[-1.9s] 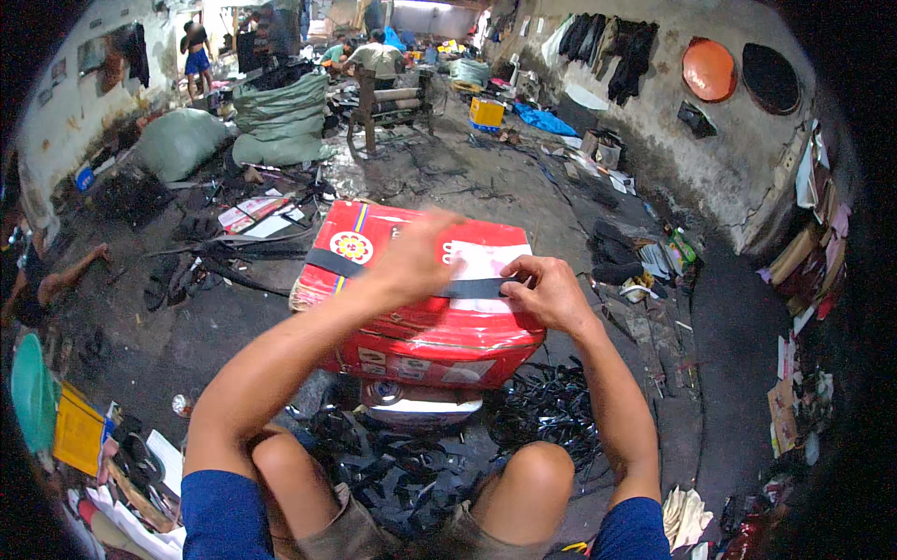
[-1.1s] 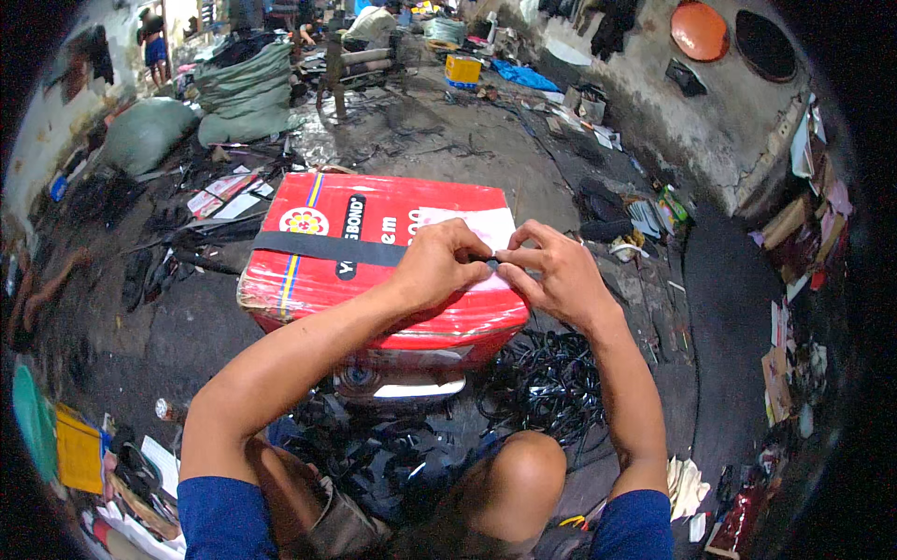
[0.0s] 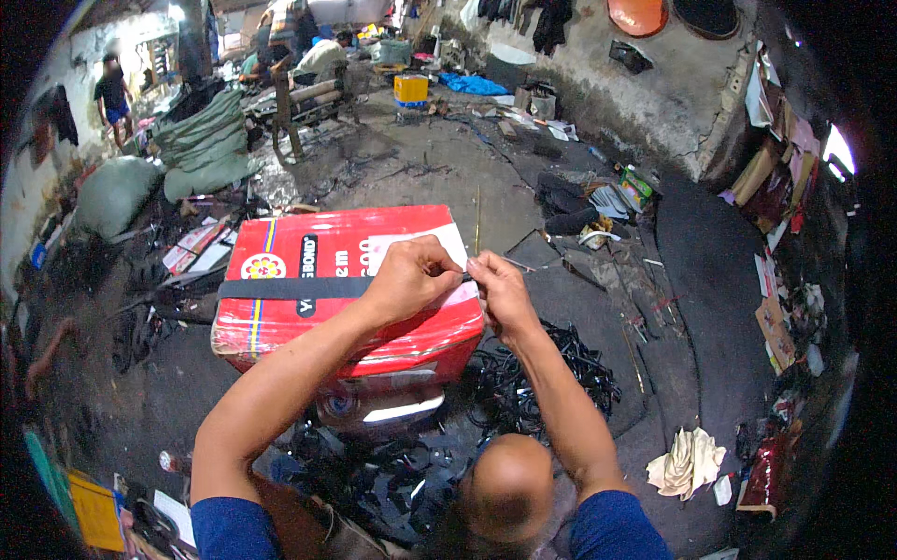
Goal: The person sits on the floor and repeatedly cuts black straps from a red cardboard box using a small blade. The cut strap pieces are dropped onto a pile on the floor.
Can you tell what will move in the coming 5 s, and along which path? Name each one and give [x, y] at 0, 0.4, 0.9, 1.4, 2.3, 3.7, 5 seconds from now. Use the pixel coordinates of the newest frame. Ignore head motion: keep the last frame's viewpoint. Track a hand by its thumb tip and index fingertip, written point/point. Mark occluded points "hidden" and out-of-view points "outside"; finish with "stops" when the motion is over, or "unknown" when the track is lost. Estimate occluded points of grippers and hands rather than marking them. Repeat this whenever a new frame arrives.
black rubber strap: [336, 288] [342, 287] [342, 294] [470, 272] [529, 324] hidden hidden
black rubber strap: hidden hidden hidden hidden hidden [491, 391] [319, 282]
left hand: [458, 273]/[453, 270] [462, 268]/[459, 268] [467, 269]/[466, 267] [469, 268]/[467, 266] [463, 279]/[479, 262] [465, 400]/[473, 407] [428, 280]/[424, 268]
right hand: [469, 258]/[472, 277] [486, 217]/[481, 250] [470, 304]/[470, 314] [481, 374]/[482, 381] [562, 366]/[566, 370] [527, 371]/[541, 361] [443, 280]/[448, 265]

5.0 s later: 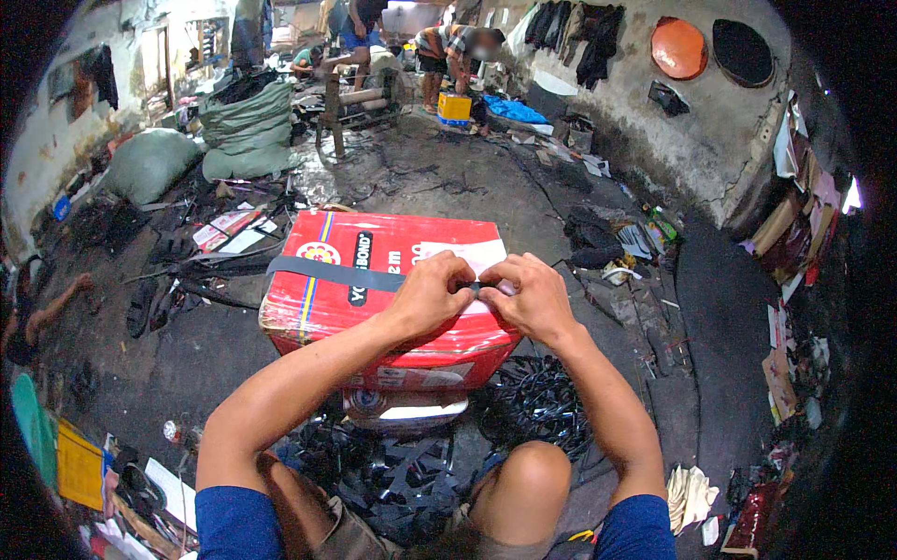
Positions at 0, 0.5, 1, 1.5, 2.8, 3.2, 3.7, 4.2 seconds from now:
black rubber strap: [367, 280] [368, 277] [369, 278] [376, 280] [373, 303] [492, 295] [507, 335] [538, 330]
left hand: [471, 292]/[467, 281] [469, 300]/[467, 287] [469, 290]/[463, 289] [479, 283]/[477, 281] [504, 286]/[502, 286] [495, 288]/[494, 287] [494, 296]/[506, 289] [506, 310]/[521, 288]
right hand: [485, 294]/[490, 281] [489, 302]/[491, 290] [491, 290]/[498, 283] [512, 267]/[511, 287] [491, 340]/[489, 348] [489, 391]/[488, 399] [519, 393]/[521, 399] [573, 384]/[577, 387]

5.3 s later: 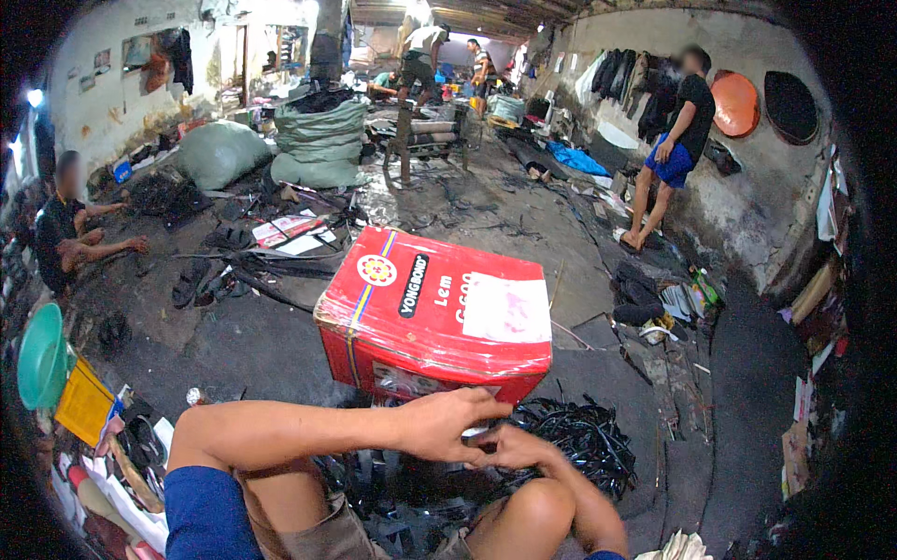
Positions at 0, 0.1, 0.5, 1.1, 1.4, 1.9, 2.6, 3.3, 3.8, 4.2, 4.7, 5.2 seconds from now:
black rubber strap: [479, 437] [487, 439] [518, 379] [525, 337] [451, 297] [406, 307] [423, 309] [424, 304] [426, 312] [434, 311] [426, 311] [533, 334]
left hand: [483, 464]/[508, 410] [489, 466]/[517, 403] [478, 420]/[485, 412] [475, 409]/[489, 403] [341, 299]/[339, 305] [499, 305]/[500, 282] [522, 333]/[523, 322] [523, 324]/[519, 319] [542, 323]/[539, 320] [546, 323]/[543, 321] [539, 324]/[537, 323] [535, 323]/[534, 323]
right hand: [468, 466]/[465, 453] [484, 456]/[477, 437] [582, 345]/[583, 348] [625, 255]/[612, 265] [626, 267]/[620, 279] [527, 324]/[534, 309] [539, 338]/[538, 326] [536, 323]/[543, 311] [554, 315]/[557, 332] [563, 287]/[563, 307] [538, 346]/[537, 349] [512, 411]/[512, 415]

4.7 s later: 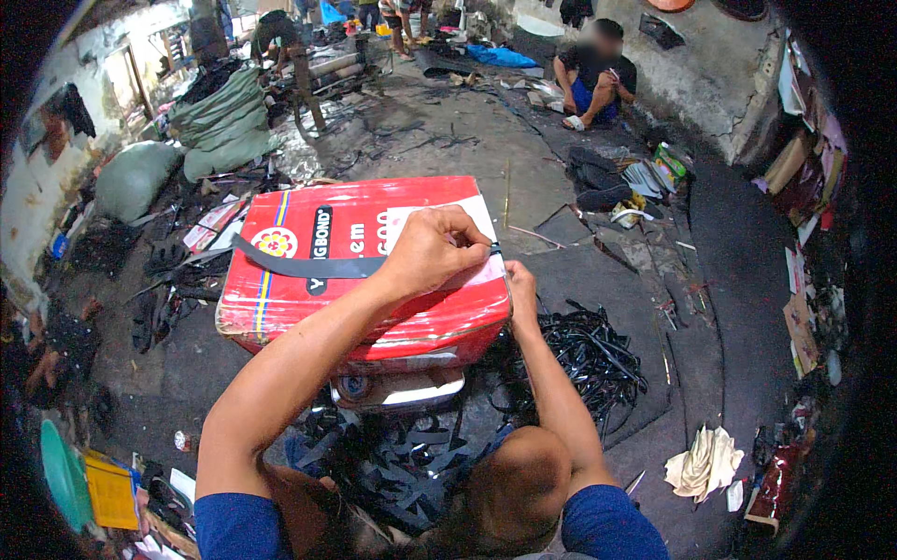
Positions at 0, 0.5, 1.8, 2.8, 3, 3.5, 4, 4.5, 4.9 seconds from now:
black rubber strap: [350, 267] [486, 251] [545, 330] [550, 348] [603, 307] hidden hidden hidden hidden
black rubber strap: hidden hidden hidden hidden hidden [441, 465] [459, 376] [341, 252] [366, 259]
left hand: [480, 247]/[478, 246] [475, 248]/[474, 247] [444, 378]/[443, 386] [428, 394]/[399, 420] [432, 411]/[412, 408] [406, 460]/[414, 425] [458, 417]/[462, 350] [207, 275]/[208, 288] [325, 221]/[317, 179]
right hand: [495, 264]/[495, 267] [492, 336]/[493, 340] [650, 233]/[654, 232] [682, 259]/[690, 259] [695, 260]/[703, 261] [457, 466]/[454, 459] [480, 394]/[478, 360] [499, 241]/[500, 258] [464, 247]/[467, 225]

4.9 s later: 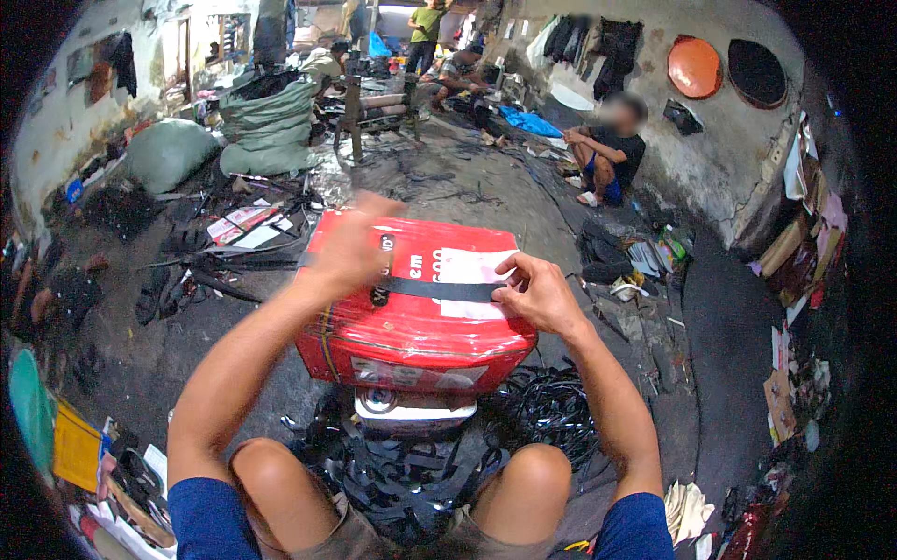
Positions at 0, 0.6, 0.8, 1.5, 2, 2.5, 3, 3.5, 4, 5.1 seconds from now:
black rubber strap: [413, 287] [382, 282] [382, 280] [388, 283] [387, 285] [404, 287] [382, 309] [494, 309] [527, 336] hidden
left hand: [386, 247]/[387, 209] [489, 299]/[489, 289] [493, 301]/[491, 290] [491, 293]/[488, 289] [510, 289]/[502, 287] [527, 287]/[522, 286] [515, 291]/[511, 289] [511, 295]/[511, 295] [504, 304]/[517, 295] [484, 451]/[489, 381]
right hand: [499, 292]/[503, 274] [506, 298]/[508, 292] [510, 306]/[512, 291] [508, 295]/[512, 290] [515, 280]/[525, 297] [546, 261]/[541, 285] [508, 319]/[509, 327] [487, 398]/[490, 404] [548, 388]/[550, 394] [453, 462]/[455, 463]

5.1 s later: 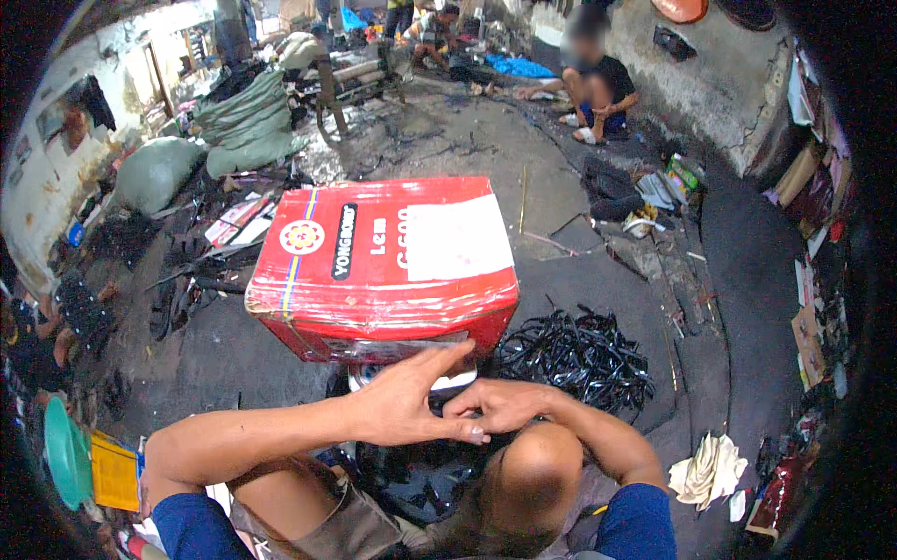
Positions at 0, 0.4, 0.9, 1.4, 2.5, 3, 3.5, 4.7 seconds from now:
black rubber strap: hidden [530, 354] [590, 335] [359, 261] [359, 258] [360, 256] [366, 256] [380, 275]
left hand: [470, 430]/[473, 350] [437, 405]/[442, 420] [386, 461]/[409, 399] [247, 273]/[239, 288] [472, 260]/[470, 248] [472, 252]/[467, 249] [476, 248]/[471, 244] [501, 250]/[498, 250]
right hand: [451, 439]/[457, 438] [634, 311]/[618, 300] [602, 330]/[601, 313] [494, 250]/[505, 255] [493, 260]/[491, 245] [493, 251]/[496, 240] [499, 234]/[510, 232] [503, 309]/[505, 319]

